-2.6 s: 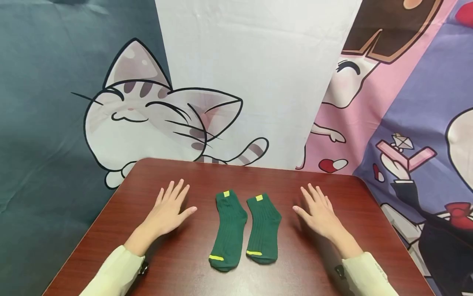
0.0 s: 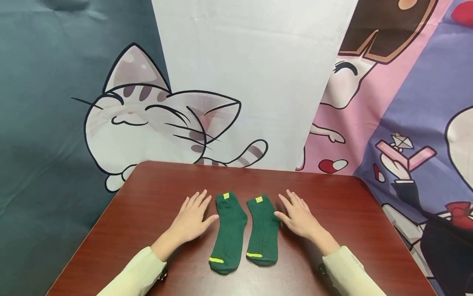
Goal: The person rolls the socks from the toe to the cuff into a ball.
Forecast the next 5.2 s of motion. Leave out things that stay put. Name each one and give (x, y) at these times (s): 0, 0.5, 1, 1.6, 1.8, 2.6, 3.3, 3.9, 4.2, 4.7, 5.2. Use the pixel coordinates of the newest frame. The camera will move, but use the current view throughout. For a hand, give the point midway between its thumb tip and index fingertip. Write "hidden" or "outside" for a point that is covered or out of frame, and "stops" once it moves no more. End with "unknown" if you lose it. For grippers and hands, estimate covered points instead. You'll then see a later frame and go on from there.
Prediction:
left hand: (213, 208) (225, 210) (235, 214) (241, 217) (244, 220) (252, 234) (255, 240) (256, 239) (256, 238) (253, 238) (248, 239)
right hand: (278, 206) (272, 205) (268, 204) (266, 204) (266, 204) (267, 209) (267, 212) (270, 210) (269, 207) (268, 205) (264, 202)

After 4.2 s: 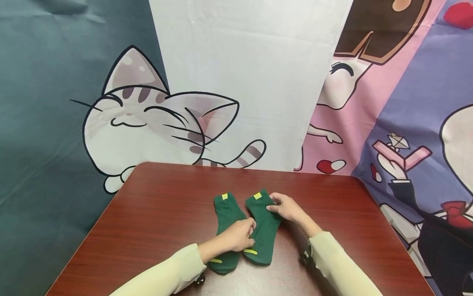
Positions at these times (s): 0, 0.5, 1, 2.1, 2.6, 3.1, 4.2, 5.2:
green sock with yellow tag: (264, 228) (261, 226) (258, 225) (242, 226) (234, 226) (229, 228) (229, 231) (226, 234)
left hand: (254, 238) (251, 238) (246, 239) (230, 240) (221, 240) (216, 242) (215, 249) (213, 253)
right hand: (268, 207) (266, 205) (262, 203) (248, 201) (240, 202) (235, 204) (236, 211) (238, 228)

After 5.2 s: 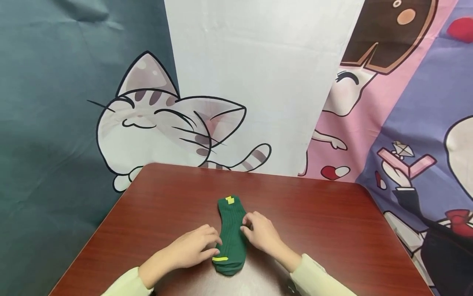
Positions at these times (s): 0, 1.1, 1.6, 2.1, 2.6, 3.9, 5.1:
left hand: (219, 252) (221, 272) (224, 272) (224, 274) (224, 275) (225, 275) (227, 266)
right hand: (243, 229) (234, 267) (234, 273) (233, 277) (233, 275) (236, 273) (234, 264)

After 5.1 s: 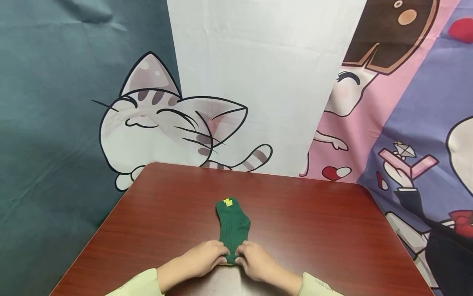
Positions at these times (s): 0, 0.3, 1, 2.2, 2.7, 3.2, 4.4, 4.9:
left hand: (227, 264) (225, 261) (224, 265) (224, 254) (222, 251) (226, 255) (225, 247) (226, 245)
right hand: (235, 263) (236, 259) (237, 261) (237, 253) (239, 249) (236, 252) (235, 246) (238, 243)

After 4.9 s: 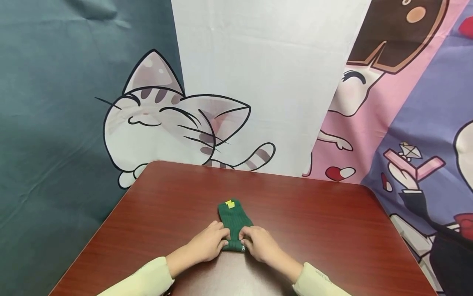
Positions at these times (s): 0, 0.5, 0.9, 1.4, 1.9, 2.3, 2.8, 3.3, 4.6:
left hand: (228, 245) (228, 245) (229, 246) (228, 241) (227, 244) (229, 248) (230, 244) (230, 240) (231, 235)
right hand: (241, 243) (239, 251) (241, 247) (243, 243) (242, 244) (241, 250) (243, 245) (243, 241) (243, 234)

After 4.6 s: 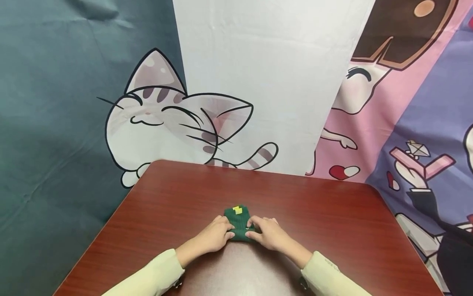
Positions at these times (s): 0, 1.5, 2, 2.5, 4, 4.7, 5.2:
left hand: (233, 235) (233, 234) (233, 234) (233, 232) (235, 230) (234, 225) (236, 223)
right hand: (246, 234) (247, 233) (248, 234) (250, 234) (249, 229) (246, 223) (246, 224)

